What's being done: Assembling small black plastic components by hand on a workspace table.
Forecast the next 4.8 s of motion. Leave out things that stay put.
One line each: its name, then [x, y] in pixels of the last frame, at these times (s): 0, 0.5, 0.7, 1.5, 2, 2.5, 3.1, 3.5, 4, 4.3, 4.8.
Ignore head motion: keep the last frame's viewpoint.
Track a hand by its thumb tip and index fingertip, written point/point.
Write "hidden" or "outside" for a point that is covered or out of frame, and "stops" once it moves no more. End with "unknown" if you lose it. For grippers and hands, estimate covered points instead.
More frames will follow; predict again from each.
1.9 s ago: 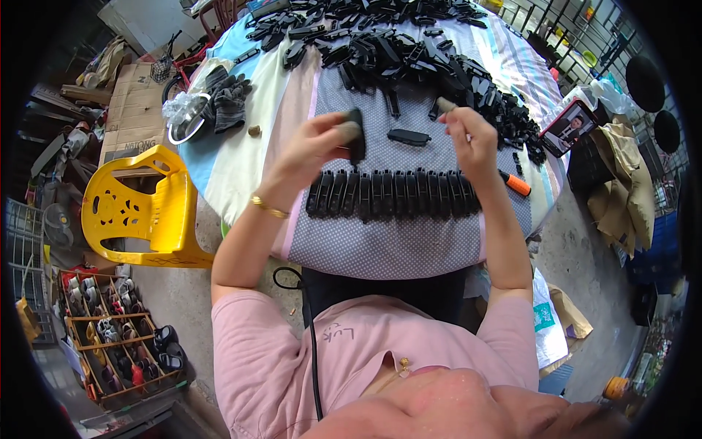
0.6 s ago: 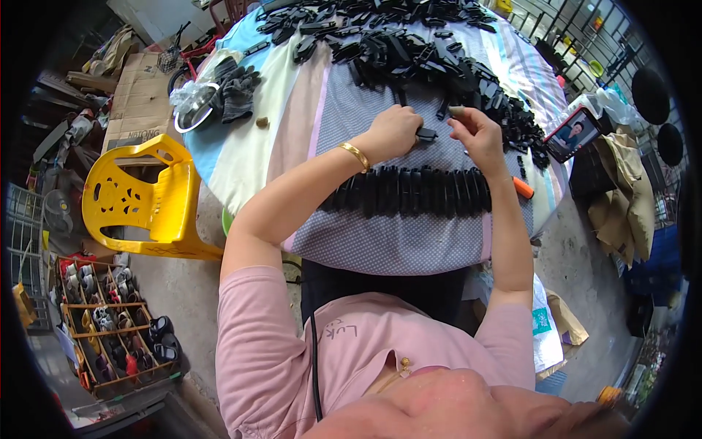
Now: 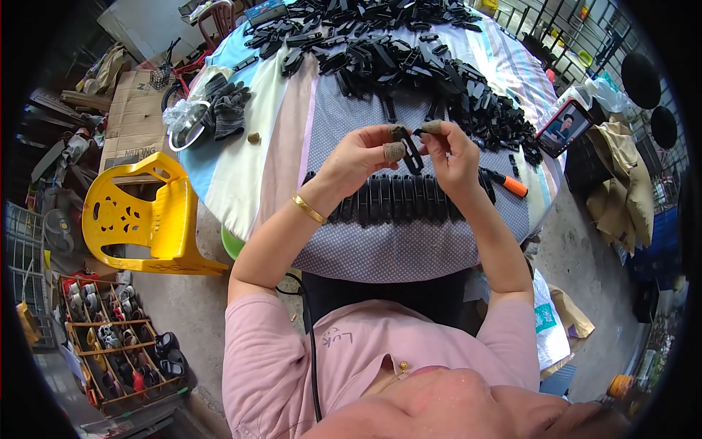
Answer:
black plastic clip: [409, 153] [399, 156] [400, 155] [390, 155] [290, 175] [298, 187] stops
black plastic clip: [388, 108] [388, 108] [388, 108] [388, 108] [388, 108] [388, 108] [389, 121] [404, 141] [404, 159] [393, 156] [278, 163]
small black plastic insert: [418, 132] [403, 138] [402, 135] [392, 131] hidden hidden hidden hidden hidden hidden hidden
small black plastic insert: hidden hidden hidden hidden hidden hidden [428, 125] [413, 142] [404, 138] [393, 135] hidden
left hand: [397, 147]/[404, 133] [393, 147]/[399, 136] [393, 145]/[401, 135] [388, 144]/[397, 136] [294, 164]/[300, 157] [336, 140]/[339, 130] [383, 107]/[393, 108] [389, 144]/[405, 137] [397, 153]/[406, 138] [390, 149]/[399, 138] [278, 154]/[279, 154]
right hand: [424, 137]/[423, 133] [413, 150]/[417, 141] [410, 150]/[413, 141] [400, 164]/[401, 148] [475, 139]/[480, 135] [459, 138]/[465, 130] [434, 133]/[435, 123] [416, 151]/[421, 144] [414, 154]/[417, 146] [399, 167]/[404, 153] [480, 142]/[485, 136]

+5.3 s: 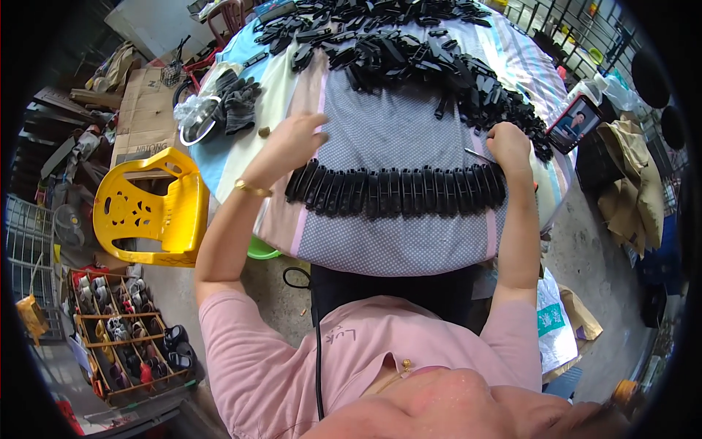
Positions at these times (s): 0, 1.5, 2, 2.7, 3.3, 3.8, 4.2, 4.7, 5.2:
black plastic clip: [442, 105] [422, 151] [416, 148] [411, 148] [333, 124] [287, 179] stops
black plastic clip: hidden hidden hidden hidden hidden hidden hidden [397, 92] [403, 128]
small black plastic insert: hidden hidden hidden hidden hidden hidden hidden [464, 119] [428, 119]
left hand: [329, 136]/[329, 121] [414, 145]/[419, 140] [410, 142]/[418, 131] [407, 141]/[416, 131] [336, 127]/[339, 121] [283, 171]/[284, 166] [379, 95]/[369, 88] [387, 99]/[380, 96] [390, 131]/[395, 116]
right hand: [491, 141]/[493, 137] [436, 140]/[442, 134] [431, 142]/[434, 137] [427, 146]/[429, 138] [480, 113]/[478, 105] [479, 127]/[482, 124] [477, 127]/[480, 127] [473, 131]/[474, 123] [429, 132]/[424, 117]

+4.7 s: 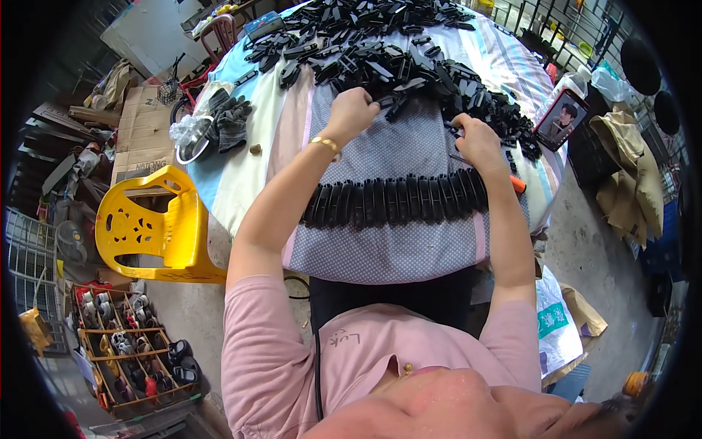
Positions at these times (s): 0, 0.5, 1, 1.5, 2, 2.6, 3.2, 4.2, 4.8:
black plastic clip: [381, 103] [380, 140] [348, 140] [384, 156] [381, 159] [369, 157] [264, 189] stops
black plastic clip: hidden hidden hidden hidden hidden hidden hidden [391, 107] [382, 130]
small black plastic insert: [449, 124] [407, 128] [403, 141] [395, 139] [396, 140] hidden hidden hidden hidden
small black plastic insert: hidden hidden hidden hidden hidden hidden hidden [441, 115] [423, 125]
left hand: [371, 110]/[364, 108] [372, 143]/[377, 127] [362, 129]/[373, 124] [387, 151]/[393, 138] [385, 153]/[395, 139] [374, 146]/[383, 134] [264, 176]/[270, 169] [403, 116]/[387, 113] [378, 134]/[378, 117]
right hand: [458, 136]/[459, 128] [409, 141]/[403, 126] [409, 149]/[403, 141] [404, 149]/[405, 142] [405, 153]/[410, 151] [385, 165]/[389, 150] [462, 148]/[461, 141] [445, 121]/[446, 115] [407, 143]/[408, 136]

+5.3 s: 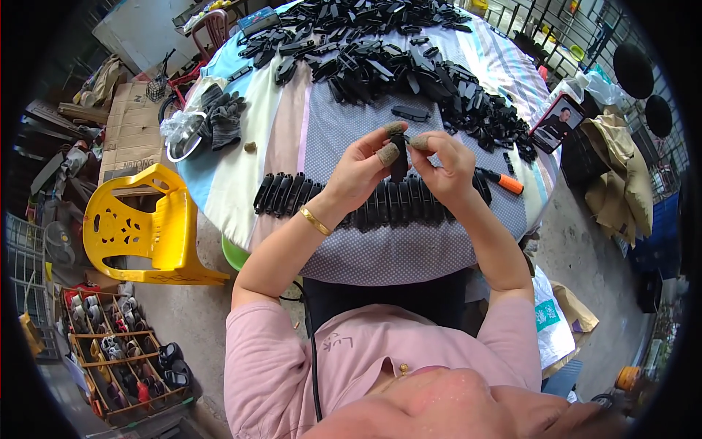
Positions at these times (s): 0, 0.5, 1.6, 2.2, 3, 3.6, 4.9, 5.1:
black plastic clip: [398, 156] [392, 159] [252, 194] stops
black plastic clip: [411, 113] [411, 113] [411, 113] [412, 115] [401, 153] [385, 150] stops
small black plastic insert: [407, 138] [390, 135] hidden hidden hidden hidden hidden hidden
small black plastic insert: hidden hidden hidden [440, 115] [408, 132] [400, 139] [391, 131] hidden
left hand: [393, 147]/[401, 125] [385, 148]/[395, 131] [260, 179]/[262, 176] [404, 116]/[401, 105] [394, 146]/[401, 134] [396, 153]/[389, 131] [390, 145]/[398, 131] [390, 149]/[394, 133]
right hand: [412, 148]/[419, 145] [401, 158]/[402, 144] [453, 137]/[460, 134] [442, 122]/[443, 116] [415, 139]/[417, 131] [408, 146]/[411, 138] [399, 157]/[402, 146] [401, 157]/[401, 145]

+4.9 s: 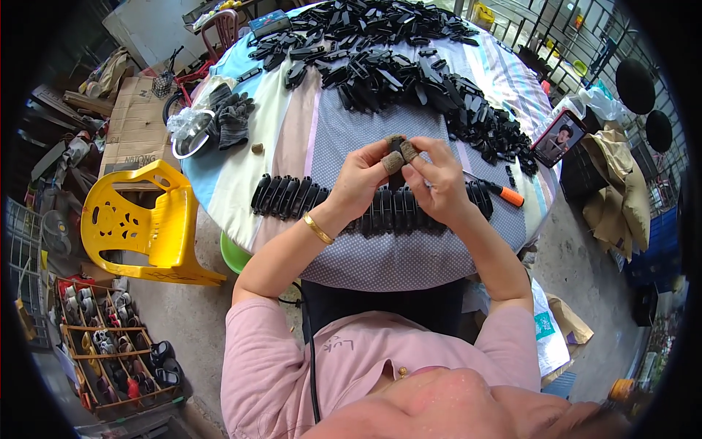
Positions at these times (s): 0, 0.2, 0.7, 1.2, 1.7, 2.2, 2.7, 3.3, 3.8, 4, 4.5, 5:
black plastic clip: [396, 162] [392, 163] [248, 182] [249, 187] [251, 193] [251, 193] [251, 193] [251, 193] [251, 193] [251, 193] hidden hidden
black plastic clip: hidden hidden hidden hidden [380, 105] [409, 163] [407, 156] [403, 165] [373, 161] [263, 140] [235, 180] [241, 191]
left hand: [396, 154]/[404, 141] [395, 157]/[400, 143] [250, 172]/[255, 164] [299, 134]/[301, 124] [372, 111]/[372, 104] [397, 150]/[403, 148] [398, 158]/[406, 141] [397, 160]/[404, 145] [368, 149]/[375, 140] [266, 146]/[267, 136] [244, 167]/[244, 162] [349, 116]/[353, 103]
right hand: [405, 166]/[408, 155] [406, 166]/[406, 154] [482, 154]/[488, 148] [467, 135]/[472, 133] [455, 128]/[454, 117] [421, 144]/[424, 135] [416, 147]/[417, 143] [412, 163]/[414, 152] [442, 136]/[441, 127] [470, 142]/[477, 135] [469, 150]/[473, 144] [446, 135]/[442, 122]

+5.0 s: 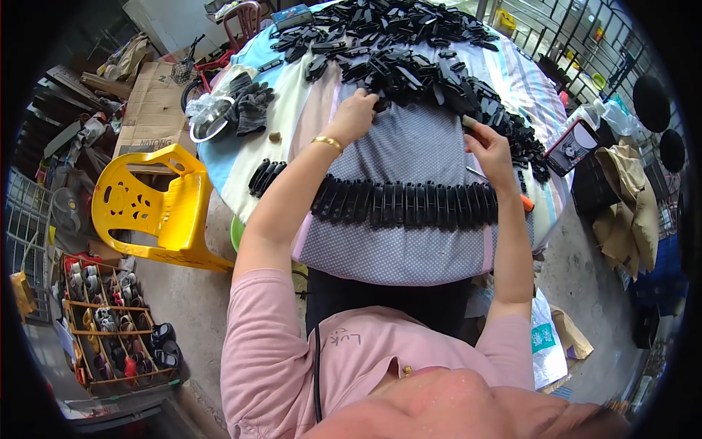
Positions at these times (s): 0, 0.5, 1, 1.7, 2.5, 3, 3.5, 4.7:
black plastic clip: [374, 104] [428, 147] [423, 160] [341, 128] [282, 158] [253, 176] stops
black plastic clip: hidden hidden hidden hidden hidden [362, 94] [419, 157] [511, 203]
left hand: [370, 111]/[374, 99] [414, 148]/[425, 141] [417, 155]/[429, 151] [342, 137]/[343, 125] [316, 123]/[311, 117] [360, 103]/[351, 103] [416, 166]/[419, 132] [472, 198]/[491, 181]
right hand: [463, 136]/[461, 122] [436, 148]/[438, 139] [432, 156]/[436, 147] [474, 136]/[476, 128] [478, 152]/[481, 143] [464, 134]/[466, 123] [436, 147]/[440, 141] [513, 197]/[515, 180]

